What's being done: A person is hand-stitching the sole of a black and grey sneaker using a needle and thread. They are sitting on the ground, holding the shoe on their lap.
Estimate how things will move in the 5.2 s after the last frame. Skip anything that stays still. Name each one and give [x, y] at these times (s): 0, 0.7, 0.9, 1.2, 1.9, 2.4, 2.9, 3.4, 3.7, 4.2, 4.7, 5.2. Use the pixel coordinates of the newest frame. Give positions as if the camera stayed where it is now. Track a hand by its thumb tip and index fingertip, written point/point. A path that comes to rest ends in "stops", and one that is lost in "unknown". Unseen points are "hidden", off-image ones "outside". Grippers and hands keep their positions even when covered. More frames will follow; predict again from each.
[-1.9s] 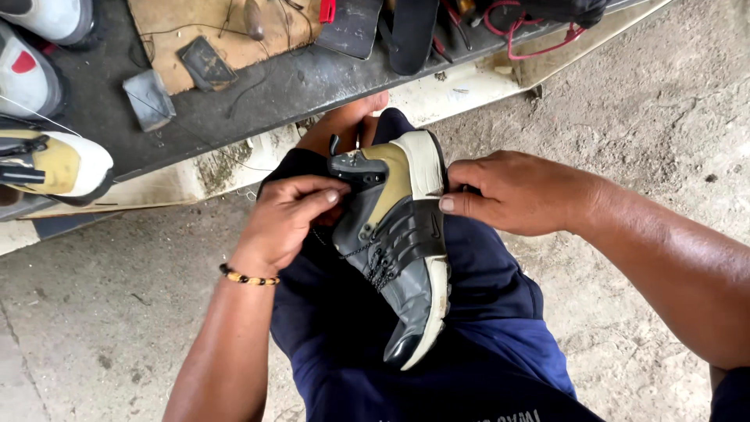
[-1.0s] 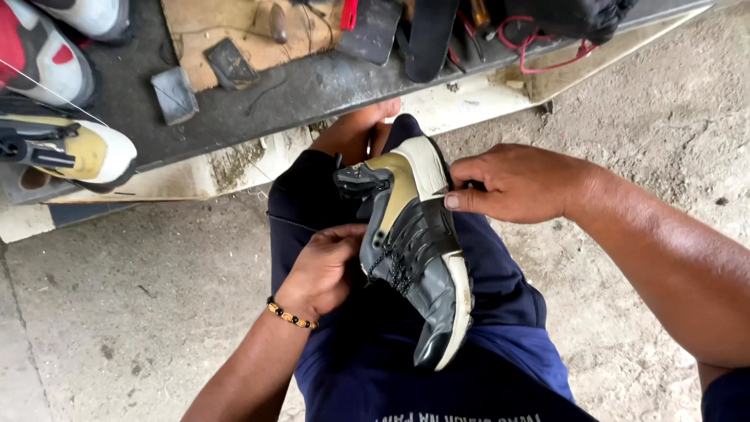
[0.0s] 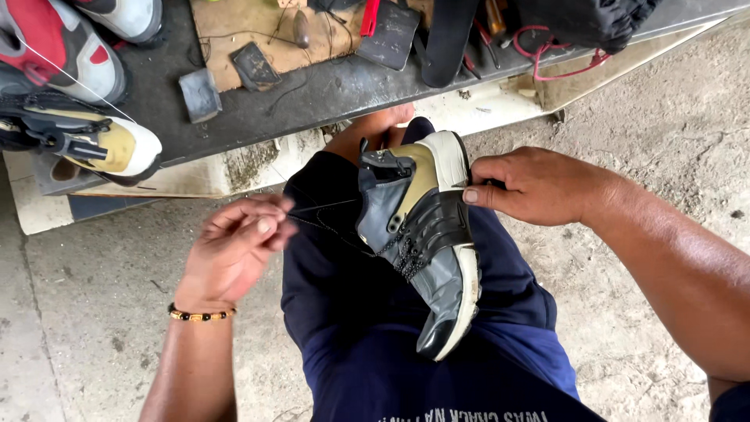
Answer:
stitching awl needle: [471, 184] hidden hidden hidden [472, 195] [470, 192] hidden hidden hidden [479, 193] [482, 190] [472, 202]
black thread: [319, 209] [298, 217] [300, 214] [304, 217] [311, 222] [330, 188] [315, 199] [299, 211] [306, 208] [305, 214] [318, 210] hidden
left hand: [292, 226]/[296, 215] [393, 212]/[404, 207] [386, 212]/[397, 205] [382, 181]/[387, 155] [283, 212]/[280, 202] [312, 198]/[319, 193] [372, 212]/[384, 202] [401, 214]/[410, 198] [400, 207]/[407, 187] [377, 215]/[384, 209] [416, 207]/[415, 202] [380, 212]/[374, 211]
right hand: [469, 192]/[477, 202] [468, 203]/[479, 209] [468, 204]/[475, 212] [461, 206]/[475, 208] [469, 200]/[479, 208] [468, 199]/[475, 204] [462, 201]/[467, 208] [461, 208]/[468, 214] [457, 206]/[476, 209] [460, 211]/[490, 213] [460, 223]/[478, 217] [471, 221]/[475, 213]

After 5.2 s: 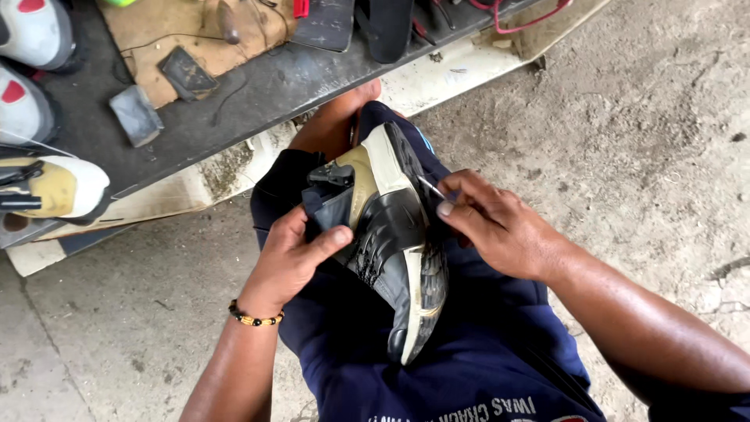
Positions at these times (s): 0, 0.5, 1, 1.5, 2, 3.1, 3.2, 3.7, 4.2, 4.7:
black and grey sneaker: [390, 234] [393, 234] [387, 239] [390, 236] [383, 235] [374, 236] [375, 236] [374, 237] [378, 235] [397, 229]
stitching awl needle: [438, 192] [449, 181] [541, 185] [431, 169] [424, 169] [449, 219] [448, 219] [437, 212] [424, 208] [437, 178]
left hand: [340, 220]/[335, 218] [351, 228]/[348, 223] [286, 221]/[280, 236] [324, 228]/[317, 217] [334, 226]/[319, 207] [347, 227]/[348, 191] [347, 227]/[349, 192] [350, 232]/[353, 196] [370, 234]/[376, 199] [290, 211]/[292, 206]
right hand: [440, 214]/[444, 202] [459, 187]/[446, 178] [542, 184]/[520, 188] [440, 175]/[430, 147] [397, 204]/[430, 173] [452, 241]/[433, 206] [452, 236]/[432, 205] [457, 222]/[429, 203] [435, 207]/[422, 203] [446, 184]/[441, 185]

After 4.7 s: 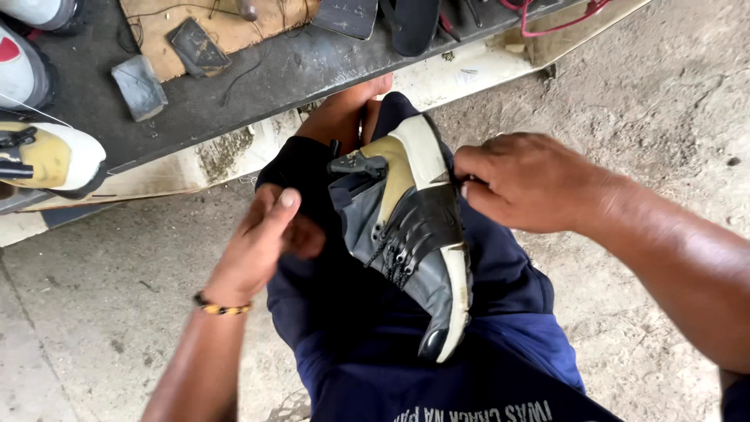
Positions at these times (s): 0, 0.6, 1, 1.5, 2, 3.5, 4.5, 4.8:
stitching awl needle: [459, 179] [463, 187] [457, 188] [504, 167] [492, 157] [497, 185] [515, 188] [487, 171]
left hand: [302, 201]/[303, 196] [324, 217]/[332, 209] [348, 202]/[363, 197] [327, 188]/[360, 188] [294, 180]/[357, 182] [360, 197]/[349, 182] [355, 196]/[363, 198] [370, 190]/[370, 194]
right hand: [468, 187]/[462, 187] [457, 195]/[465, 196] [455, 205]/[457, 195] [465, 206]/[523, 185] [492, 165]/[472, 194] [507, 193]/[497, 185] [517, 175]/[511, 191] [464, 211]/[476, 176]

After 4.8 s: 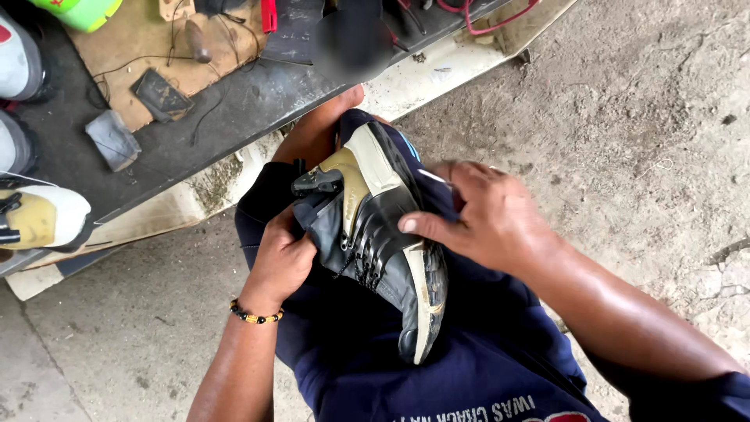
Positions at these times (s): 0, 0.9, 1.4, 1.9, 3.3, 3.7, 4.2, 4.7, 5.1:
stitching awl needle: [438, 179] [536, 111] [434, 218] [420, 213] [422, 196] [434, 196] [447, 196] [428, 192] [436, 189]
left hand: [332, 213]/[334, 216] [356, 243]/[351, 200] [348, 244]/[349, 205] [353, 244]/[358, 206] [261, 216]/[272, 208] [335, 215]/[339, 205] [353, 221]/[350, 202] [352, 245]/[348, 217] [342, 226]/[345, 226]
right hand: [419, 222]/[431, 185] [507, 153]/[501, 137] [443, 234]/[423, 209] [450, 217]/[427, 205] [422, 209]/[427, 207] [415, 213]/[421, 210] [419, 215]/[463, 201] [439, 203]/[444, 227] [428, 240]/[446, 219]

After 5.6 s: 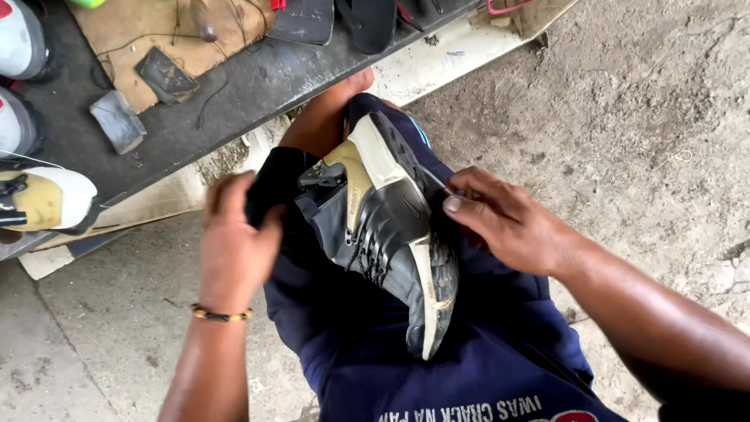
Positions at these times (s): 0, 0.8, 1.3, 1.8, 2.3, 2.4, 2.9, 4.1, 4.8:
stitching awl needle: [443, 188] [472, 188] [455, 185] [467, 183] [723, 162] [745, 171] [499, 208] [594, 104] [443, 221]
black thread: hidden [500, 223] [498, 222] [497, 220] [567, 121] [574, 115] [594, 142] [462, 157] [269, 239]
left hand: [272, 207]/[252, 182] [326, 221]/[335, 211] [331, 198]/[305, 176] [346, 201]/[329, 175] [330, 200]/[322, 191] [331, 201]/[329, 194] [329, 202]/[330, 197] [353, 233]/[349, 187] [356, 231]/[357, 193]
right hand: [447, 210]/[456, 207] [485, 190]/[476, 185] [467, 197]/[458, 192] [483, 185]/[469, 179] [713, 190]/[674, 144] [728, 167]/[714, 124] [478, 198]/[463, 203] [550, 143]/[549, 129] [455, 233]/[431, 209]

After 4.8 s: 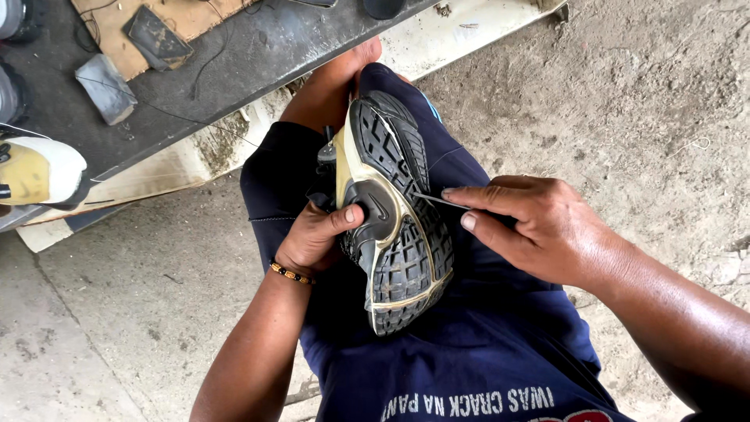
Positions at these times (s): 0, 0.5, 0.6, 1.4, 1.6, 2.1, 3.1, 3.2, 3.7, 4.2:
stitching awl needle: [455, 205] [446, 203] [444, 202] [440, 190] [446, 177] [459, 174] [484, 168] [455, 174] [644, 81] [459, 171]
black thread: [270, 219] [270, 219] [270, 219] [270, 219] hidden hidden [264, 213] [266, 216] [525, 143] [236, 190]
left hand: [359, 212]/[361, 172] [365, 213]/[371, 179] [368, 215]/[375, 182] [361, 208]/[366, 172] [280, 193]/[286, 191] [323, 190]/[331, 171] [372, 204]/[368, 178] [351, 210]/[350, 189] [380, 214]/[375, 181] [203, 169]/[192, 184]
right hand: [467, 218]/[442, 191] [476, 213]/[449, 195] [475, 210]/[450, 194] [438, 189]/[436, 187] [456, 186]/[457, 183] [439, 181]/[442, 177] [454, 190]/[500, 184] [453, 190]/[478, 198] [574, 123]/[564, 160] [426, 236]/[465, 214]

